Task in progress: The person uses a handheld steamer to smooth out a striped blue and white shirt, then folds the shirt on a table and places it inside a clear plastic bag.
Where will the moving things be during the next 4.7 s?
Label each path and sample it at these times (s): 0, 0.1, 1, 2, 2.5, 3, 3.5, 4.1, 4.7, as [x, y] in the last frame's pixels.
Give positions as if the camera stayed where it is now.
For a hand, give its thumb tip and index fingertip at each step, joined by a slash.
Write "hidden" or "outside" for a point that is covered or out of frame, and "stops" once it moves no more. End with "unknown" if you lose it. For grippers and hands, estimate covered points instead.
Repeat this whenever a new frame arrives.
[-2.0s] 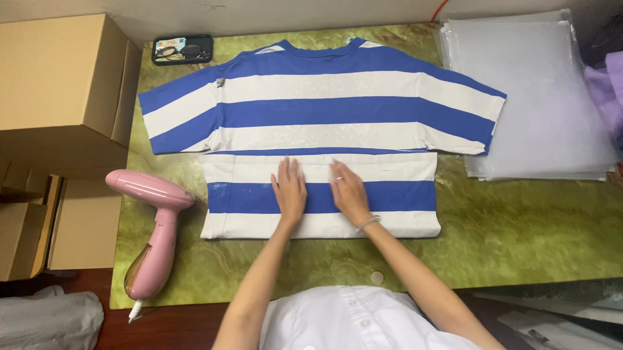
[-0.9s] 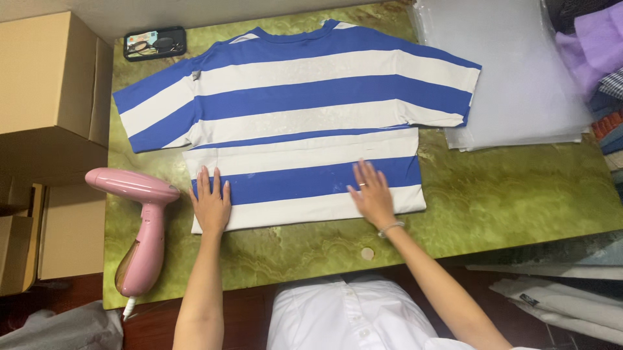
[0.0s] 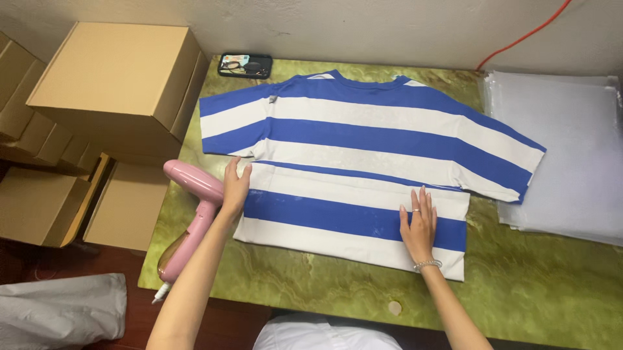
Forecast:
blue and white striped shirt: [358, 167] [358, 165] [367, 172] [361, 160] [377, 158] [390, 164] [394, 167] [395, 165] [394, 170]
left hand: [248, 164]/[239, 156] [241, 148]/[232, 146] [227, 134]/[217, 131] [265, 172]/[245, 160] [301, 173]/[292, 174] [357, 206]/[338, 196] [352, 208]/[344, 199] [323, 198]/[328, 187] [332, 212]/[332, 196]
right hand: [401, 208]/[411, 192] [393, 195]/[402, 178] [362, 188]/[369, 176] [287, 115]/[295, 110] [331, 98]/[338, 89] [401, 140]/[410, 132] [409, 142]/[423, 126] [346, 196]/[348, 175] [339, 210]/[339, 189]

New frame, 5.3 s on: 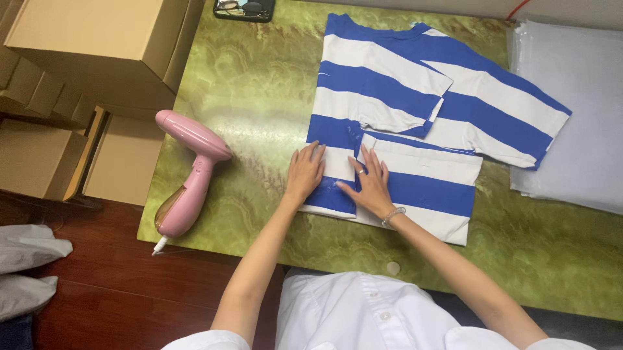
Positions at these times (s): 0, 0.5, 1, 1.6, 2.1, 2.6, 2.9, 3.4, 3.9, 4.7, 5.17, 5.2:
blue and white striped shirt: [401, 128] [401, 133] [396, 157] [393, 153] [393, 151] [390, 155] [390, 154] [389, 157] [385, 158] [394, 154] stops
left hand: [323, 162]/[325, 146] [322, 150]/[325, 145] [330, 149]/[332, 136] [318, 98]/[307, 83] [354, 103]/[345, 84] [398, 126]/[395, 108] [401, 134]/[399, 113] [388, 122]/[378, 104] [421, 131]/[424, 114] [344, 105]/[336, 104] [323, 108]/[309, 96] [320, 110]/[306, 98]
right hand: [337, 185]/[348, 158] [361, 156]/[362, 150] [357, 156]/[359, 144] [388, 141]/[395, 122] [420, 130]/[439, 122] [417, 122]/[426, 126] [417, 106]/[423, 110] [428, 106]/[431, 104] [416, 144]/[430, 139] [339, 133]/[341, 120] [338, 141]/[336, 129] [340, 139]/[339, 129]

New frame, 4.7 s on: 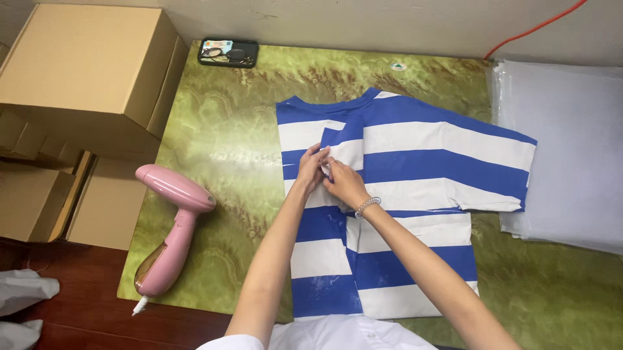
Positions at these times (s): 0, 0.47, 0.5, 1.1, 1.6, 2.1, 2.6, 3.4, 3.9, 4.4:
blue and white striped shirt: [382, 196] [381, 198] [381, 198] [382, 197] [381, 195] [380, 195] [372, 187] [344, 163] [344, 163] [345, 158]
left hand: [329, 147]/[322, 144] [309, 149]/[295, 137] [307, 150]/[292, 139] [305, 167]/[297, 162] [322, 164]/[313, 148] [322, 163]/[313, 146] [317, 153]/[309, 136] [299, 131]/[292, 112] [411, 211]/[407, 213] [411, 214]/[404, 209]
right hand: [325, 179]/[326, 166] [323, 188]/[321, 176] [326, 186]/[324, 175] [358, 175]/[358, 172] [334, 174]/[336, 158] [330, 142]/[338, 122] [360, 184]/[363, 166] [362, 170]/[366, 153] [442, 218]/[445, 218] [459, 196]/[460, 188]

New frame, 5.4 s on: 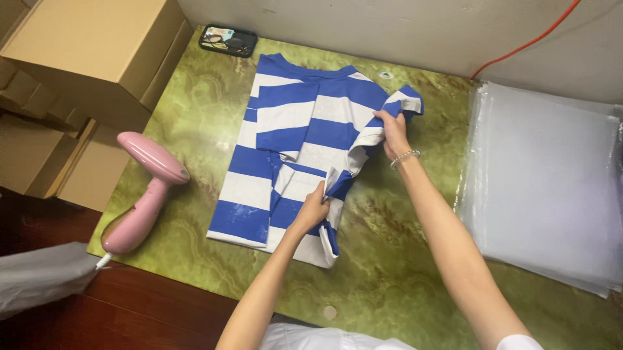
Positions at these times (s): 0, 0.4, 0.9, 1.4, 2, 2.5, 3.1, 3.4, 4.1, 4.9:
blue and white striped shirt: [302, 156] [288, 156] [291, 153] [286, 154] [292, 161] [290, 184] [292, 188] [293, 186] [283, 183] [289, 181]
left hand: [328, 201]/[330, 187] [295, 203]/[290, 193] [296, 202]/[292, 194] [288, 201]/[281, 187] [265, 172]/[270, 166] [297, 156]/[283, 135] [279, 128]/[280, 131] [294, 125]/[283, 126] [251, 138]/[246, 136] [244, 137]/[244, 136]
right hand: [374, 110]/[385, 108] [280, 120]/[298, 115] [322, 163]/[330, 156] [289, 207]/[305, 187] [322, 183]/[325, 178] [341, 170]/[342, 168] [357, 136]/[361, 123] [360, 132]/[363, 124] [308, 130]/[311, 113] [312, 134]/[320, 115]

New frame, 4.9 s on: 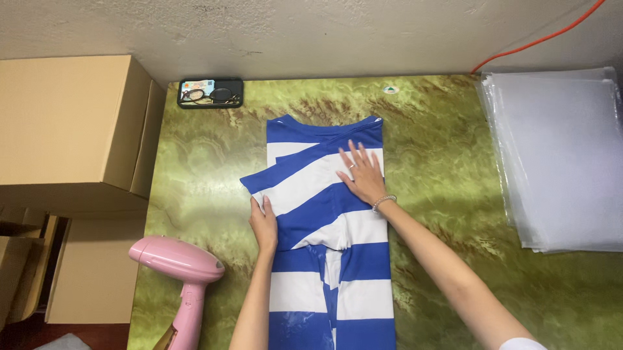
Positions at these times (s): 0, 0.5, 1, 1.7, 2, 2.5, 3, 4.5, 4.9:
blue and white striped shirt: [329, 231] [327, 231] [328, 230] [331, 232] [332, 232] [329, 233] [331, 235] [339, 253] [335, 242]
left hand: [266, 198]/[262, 195] [294, 179]/[288, 171] [347, 233]/[340, 230] [344, 187]/[337, 170] [341, 171]/[340, 154] [290, 238]/[297, 219] [278, 318]/[297, 298] [289, 219]/[289, 218] [272, 207]/[273, 211]
right hand: [337, 173]/[339, 150] [345, 166]/[344, 158] [350, 186]/[355, 175] [344, 211]/[346, 191] [345, 211]/[347, 190] [367, 244]/[364, 223] [388, 323]/[373, 297] [386, 215]/[389, 209] [385, 200]/[389, 194]

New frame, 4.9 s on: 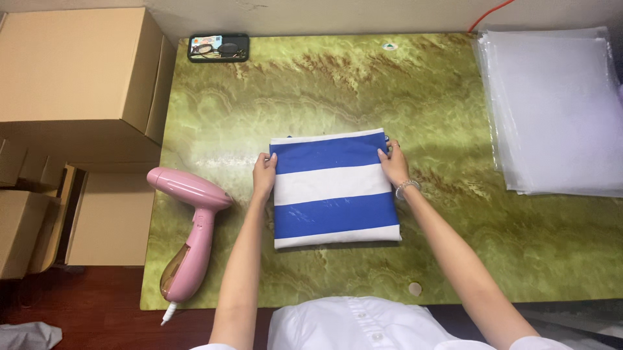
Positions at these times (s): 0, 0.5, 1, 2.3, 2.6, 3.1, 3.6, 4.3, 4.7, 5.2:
blue and white striped shirt: [333, 189] [334, 190] [332, 188] [334, 191] [335, 191] [334, 193] [335, 196] [321, 155] [275, 120] [290, 119]
left hand: [275, 154]/[275, 159] [325, 161]/[322, 147] [300, 173]/[287, 156] [275, 155]/[266, 147] [324, 189]/[320, 171] [334, 211]/[329, 191] [291, 218]/[286, 200] [333, 165]/[323, 148] [288, 122]/[274, 112] [321, 143]/[322, 138]
right hand: [380, 151]/[384, 146] [331, 166]/[340, 142] [351, 180]/[357, 158] [385, 155]/[393, 143] [329, 198]/[328, 178] [333, 216]/[331, 198] [387, 216]/[385, 199] [419, 185]/[427, 170] [415, 186]/[423, 168] [514, 152]/[528, 139]

